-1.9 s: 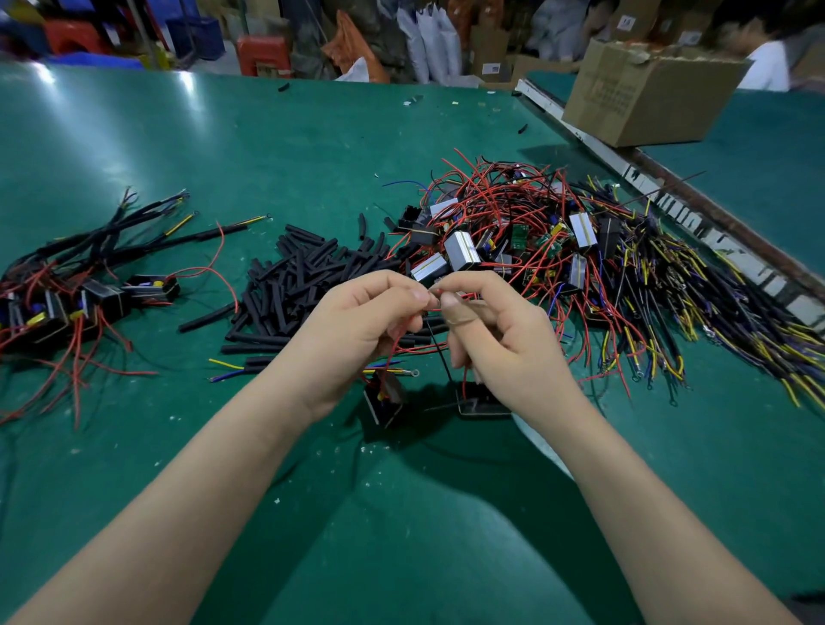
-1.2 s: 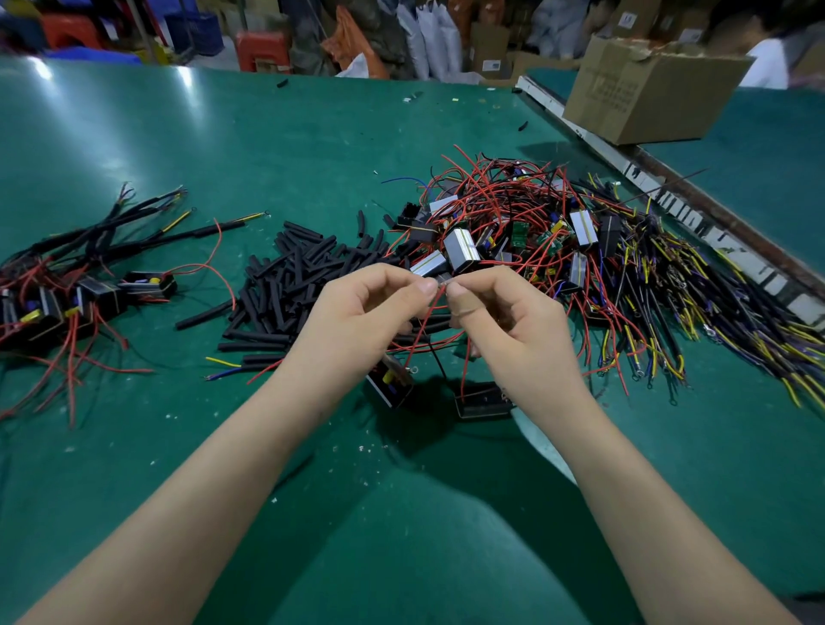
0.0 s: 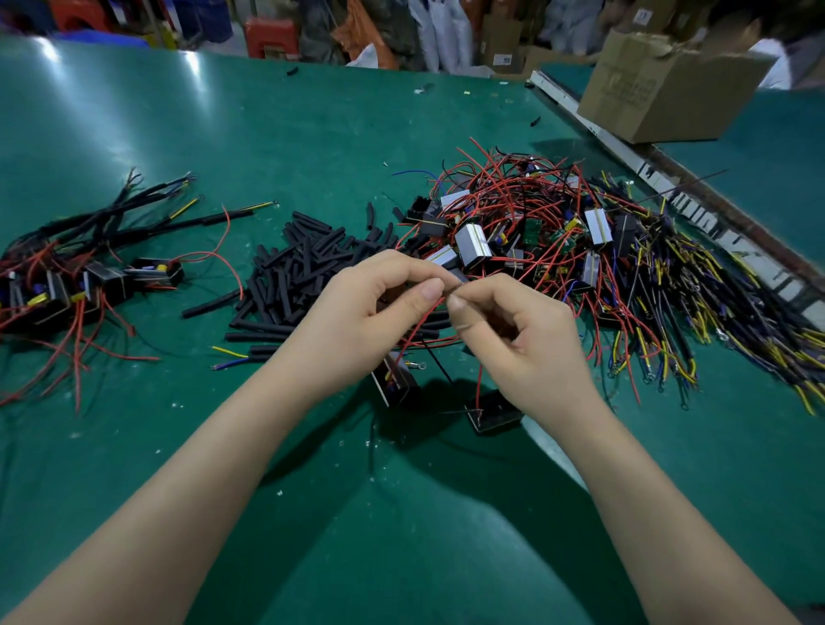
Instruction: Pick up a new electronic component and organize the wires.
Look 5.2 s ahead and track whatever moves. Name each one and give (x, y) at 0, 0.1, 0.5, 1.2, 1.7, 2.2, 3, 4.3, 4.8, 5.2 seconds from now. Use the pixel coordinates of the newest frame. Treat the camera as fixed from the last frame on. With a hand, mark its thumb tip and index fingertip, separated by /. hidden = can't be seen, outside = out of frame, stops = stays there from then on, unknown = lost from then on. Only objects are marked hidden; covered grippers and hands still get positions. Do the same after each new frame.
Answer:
small black cube module with wires: (393, 381) (394, 381) (399, 373) (406, 380) (394, 384) (382, 389) hidden (346, 391) (359, 425) (357, 416)
black and silver module with red wires: (495, 411) (495, 408) (488, 403) (469, 406) (435, 404) (425, 406) (391, 410) (392, 428) (426, 431) (418, 417)
left hand: (444, 286)/(464, 283) (456, 289)/(471, 274) (445, 288)/(472, 277) (461, 294)/(478, 295) (453, 299)/(468, 312) (458, 302)/(474, 322) (457, 330)/(449, 345) (455, 316)/(445, 331) (447, 292)/(443, 304) (451, 319)/(445, 325)
right hand: (454, 302)/(447, 313) (456, 295)/(450, 305) (458, 285)/(464, 269) (467, 279)/(471, 283) (469, 278)/(467, 297) (481, 292)/(478, 275) (457, 313)/(455, 342) (466, 308)/(454, 337) (478, 265)/(462, 252) (464, 300)/(472, 326)

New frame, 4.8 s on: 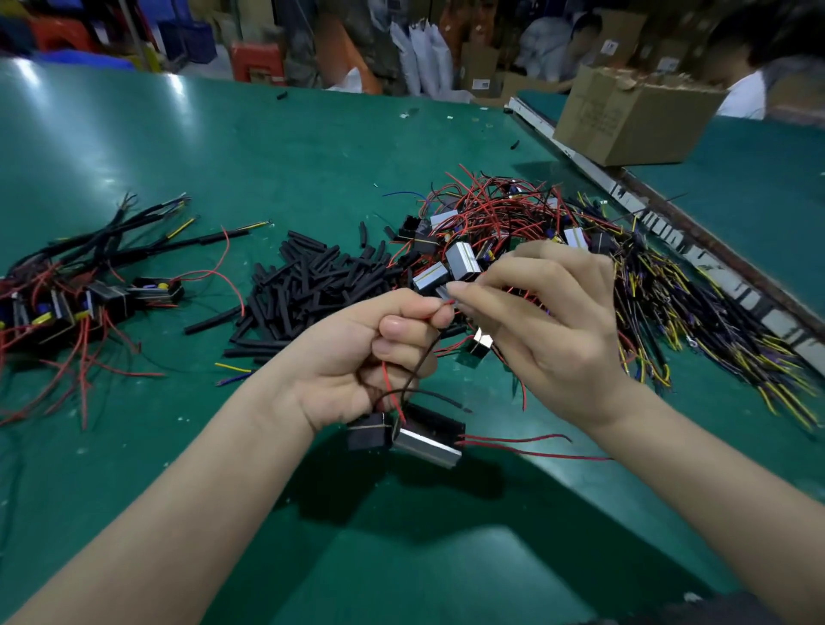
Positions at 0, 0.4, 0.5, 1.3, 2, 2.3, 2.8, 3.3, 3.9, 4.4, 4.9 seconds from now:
small black cube module with wires: (369, 432) (367, 423) (360, 413) (376, 436) (370, 422) (368, 417) (378, 445) (366, 446) (362, 428) (371, 432) (375, 450)
black and silver module with red wires: (429, 436) (422, 423) (417, 417) (436, 439) (400, 435) (416, 439) (432, 458) (424, 459) (412, 436) (426, 440) (433, 467)
left hand: (446, 308)/(442, 319) (450, 332)/(446, 337) (453, 329)/(443, 344) (451, 312)/(446, 319) (464, 358)/(455, 374) (473, 341)/(470, 357) (480, 330)/(471, 337) (465, 332)/(466, 343) (475, 348)/(475, 368) (465, 310)/(458, 317) (485, 327)/(481, 337)
right hand: (472, 283)/(458, 272) (461, 315)/(468, 339) (448, 310)/(459, 346) (489, 289)/(462, 279) (470, 373)/(480, 382) (478, 335)/(480, 351) (516, 309)/(483, 291) (476, 315)/(471, 313) (482, 350)/(493, 365) (502, 314)/(481, 297) (486, 298)/(472, 300)

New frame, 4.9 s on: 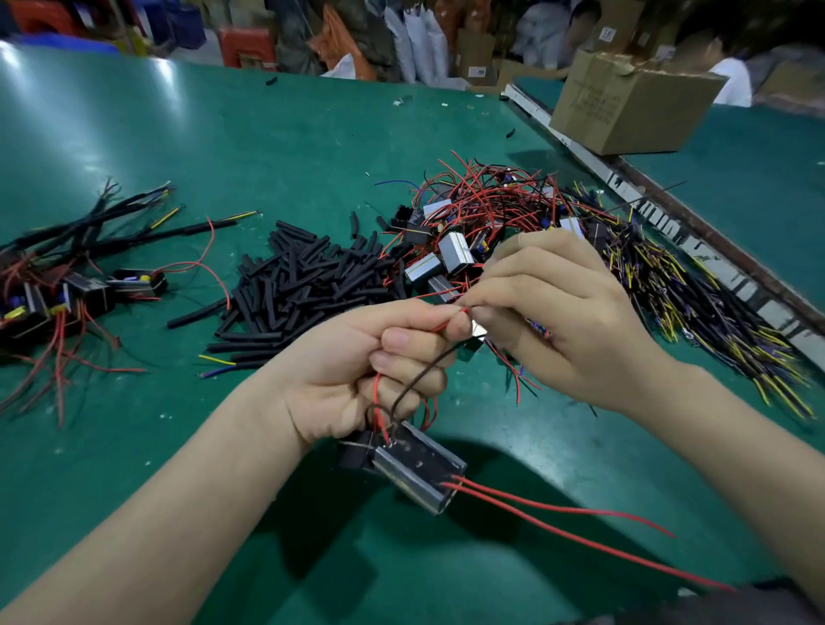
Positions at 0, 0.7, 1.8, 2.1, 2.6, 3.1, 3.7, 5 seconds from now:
small black cube module with wires: (357, 451) (362, 416) (364, 413) (334, 392) (345, 406) (345, 407) (342, 407) (383, 408)
black and silver module with red wires: (419, 466) (414, 414) (417, 422) (429, 411) (437, 426) (465, 423) (470, 415) (479, 409)
left hand: (473, 321)/(469, 331) (416, 296)/(426, 308) (439, 305)/(444, 309) (396, 283)/(408, 288) (411, 297)/(418, 302) (409, 297)/(422, 306) (409, 292)/(416, 284) (456, 313)/(451, 318)
right hand: (475, 291)/(462, 292) (458, 304)/(441, 305) (382, 389)/(393, 353) (408, 362)/(420, 321) (395, 377)/(413, 340) (427, 361)/(434, 335) (438, 339)/(437, 349) (453, 331)/(454, 313)

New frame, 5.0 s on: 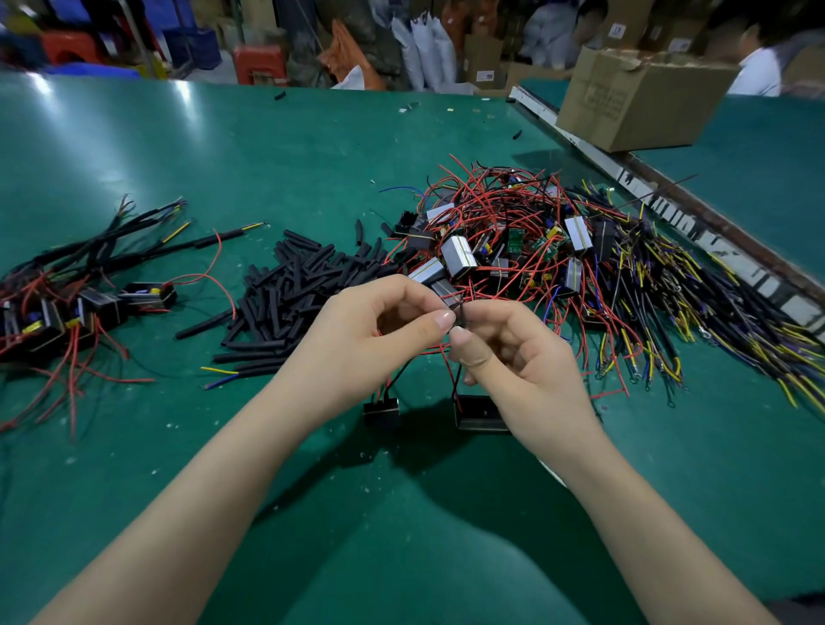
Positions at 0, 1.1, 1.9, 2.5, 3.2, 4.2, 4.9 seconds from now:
small black cube module with wires: (382, 414) (391, 418) (409, 417) (384, 420) (359, 422) (363, 420) (373, 419)
black and silver module with red wires: (480, 414) (475, 419) (476, 419) (471, 417) (443, 428) stops
left hand: (454, 316)/(449, 322) (461, 324)/(462, 337) (481, 332)/(487, 339) (464, 324)/(474, 339) (459, 341)/(463, 358) (451, 328)/(453, 347) (457, 329)/(455, 349)
right hand: (451, 335)/(452, 316) (465, 324)/(463, 298) (497, 308)/(484, 316) (488, 322)/(486, 327) (470, 327)/(468, 325) (478, 320)/(472, 318) (486, 321)/(482, 324)

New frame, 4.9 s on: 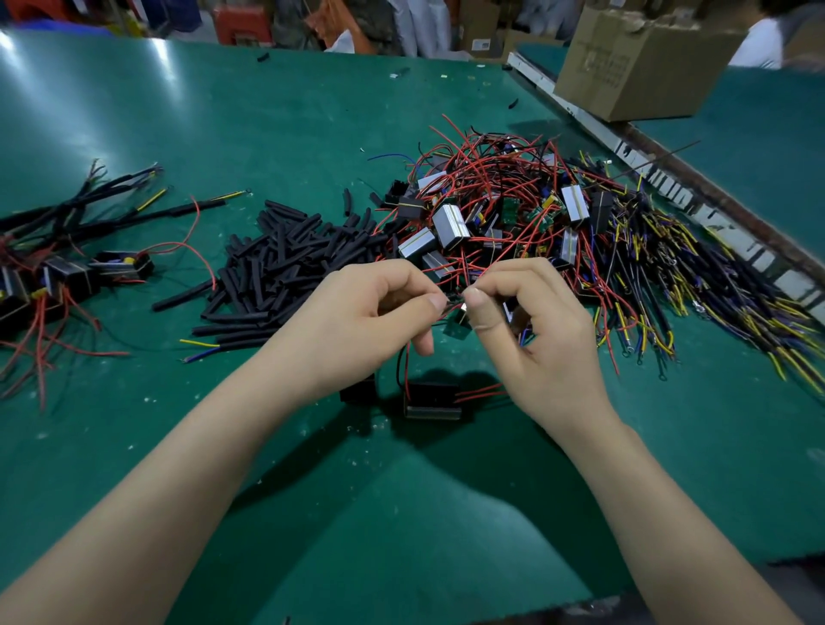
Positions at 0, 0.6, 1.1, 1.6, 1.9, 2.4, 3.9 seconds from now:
small black cube module with wires: (358, 390) (368, 392) (380, 385) (373, 394) hidden hidden hidden
left hand: (446, 298)/(443, 319) (460, 304)/(454, 316) (460, 288)/(459, 307) (446, 295)/(443, 311) (456, 322)/(449, 332) (476, 320)/(479, 335) (456, 285)/(451, 300)
right hand: (476, 290)/(472, 294) (463, 300)/(456, 313) (501, 267)/(470, 290) (469, 299)/(464, 304) (462, 306)/(455, 313) (478, 301)/(469, 307) (468, 294)/(462, 307)

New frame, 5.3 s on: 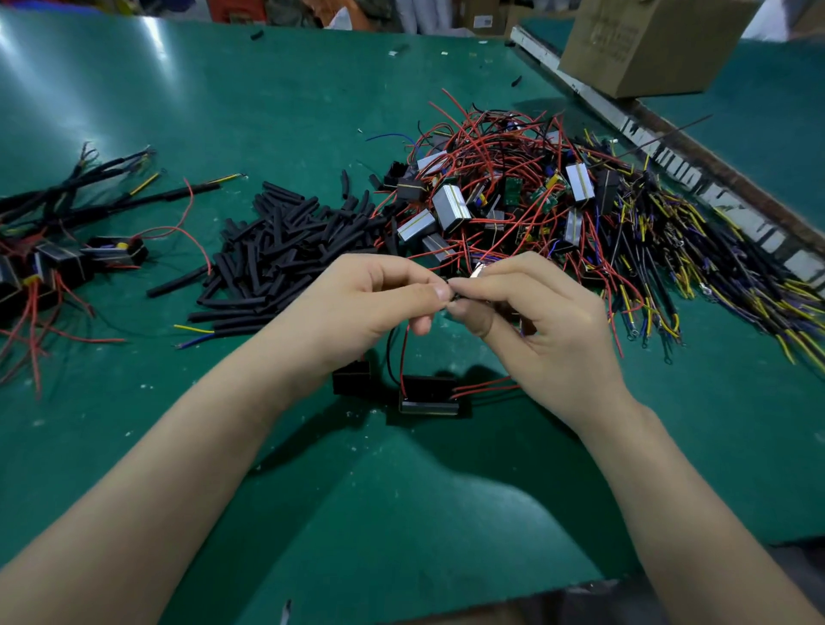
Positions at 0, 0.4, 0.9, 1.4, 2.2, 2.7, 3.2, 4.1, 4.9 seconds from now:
left hand: (451, 288)/(457, 308) (459, 285)/(461, 301) (466, 288)/(460, 306) (467, 297)/(463, 314) (448, 278)/(447, 297) (453, 293)/(455, 313) (448, 279)/(447, 298) (456, 306)/(454, 310) (455, 291)/(451, 316)
right hand: (458, 294)/(455, 274) (461, 280)/(456, 293) (481, 263)/(467, 279) (472, 287)/(464, 268) (483, 258)/(469, 274) (464, 285)/(459, 297) (485, 258)/(477, 262) (456, 311)/(464, 331) (465, 288)/(459, 285)

